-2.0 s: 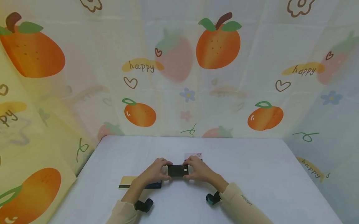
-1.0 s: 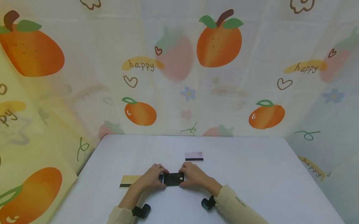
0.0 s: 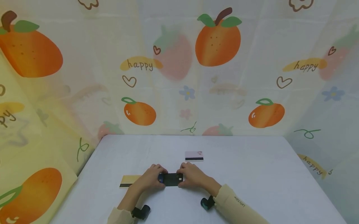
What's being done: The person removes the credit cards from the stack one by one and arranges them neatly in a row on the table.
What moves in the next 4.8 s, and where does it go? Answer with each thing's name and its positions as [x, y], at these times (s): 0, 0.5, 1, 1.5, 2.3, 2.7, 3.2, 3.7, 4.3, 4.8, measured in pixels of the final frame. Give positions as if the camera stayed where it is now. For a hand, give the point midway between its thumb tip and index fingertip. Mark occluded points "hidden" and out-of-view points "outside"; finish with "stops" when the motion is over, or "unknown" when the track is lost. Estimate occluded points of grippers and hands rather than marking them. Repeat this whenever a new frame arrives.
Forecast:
left hand: [163, 179] [163, 179] [163, 179] [166, 172] [181, 159] [185, 155] stops
right hand: [174, 179] [174, 179] [174, 179] [179, 171] [191, 157] [195, 156] stops

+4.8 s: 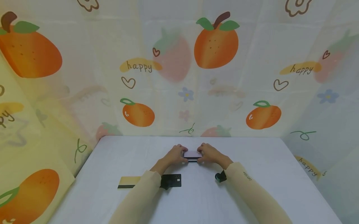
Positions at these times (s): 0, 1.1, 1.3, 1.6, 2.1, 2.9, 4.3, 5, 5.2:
pink card with black stripe: [192, 155] [192, 155] [192, 156] [193, 156] [192, 160] [191, 169] [191, 179] stops
left hand: [185, 156] [184, 156] [184, 156] [184, 157] [183, 160] [183, 170] [183, 179] stops
right hand: [194, 157] [194, 156] [193, 157] [193, 157] [193, 161] [192, 171] [192, 179] stops

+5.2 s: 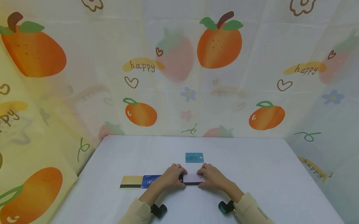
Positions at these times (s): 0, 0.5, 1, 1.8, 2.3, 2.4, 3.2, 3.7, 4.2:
left hand: [184, 180] [184, 180] [184, 180] [184, 167] [185, 159] stops
right hand: [194, 180] [194, 180] [194, 180] [196, 167] [196, 160] stops

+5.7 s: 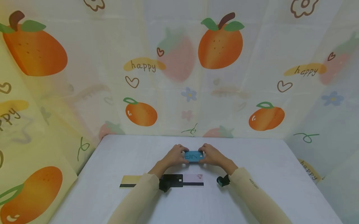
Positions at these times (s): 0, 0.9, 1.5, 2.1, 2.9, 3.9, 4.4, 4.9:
teal VIP card: [194, 156] [196, 158] [201, 163] [208, 171] [213, 179] stops
left hand: [186, 156] [188, 158] [193, 163] [199, 172] [205, 179] stops
right hand: [195, 157] [197, 158] [202, 163] [208, 171] [214, 179] stops

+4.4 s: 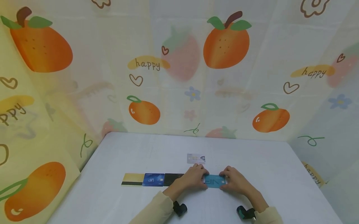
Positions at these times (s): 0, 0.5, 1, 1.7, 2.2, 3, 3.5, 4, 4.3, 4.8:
left hand: [205, 180] [205, 180] [205, 180] [205, 179] [194, 166] [188, 158] stops
right hand: [216, 181] [216, 182] [216, 181] [216, 178] [212, 167] [200, 160] [197, 159] stops

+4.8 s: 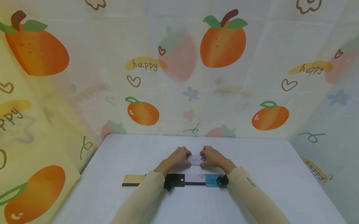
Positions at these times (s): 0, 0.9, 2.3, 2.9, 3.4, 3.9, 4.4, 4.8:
white patterned card: [196, 160] [198, 159] [210, 166] [217, 171] [222, 173] [228, 175] [235, 179] [236, 181]
left hand: [188, 160] [190, 160] [201, 167] [208, 171] [213, 173] [219, 176] [226, 179] [227, 182]
right hand: [197, 160] [199, 160] [211, 168] [217, 172] [223, 174] [228, 177] [236, 180] [236, 183]

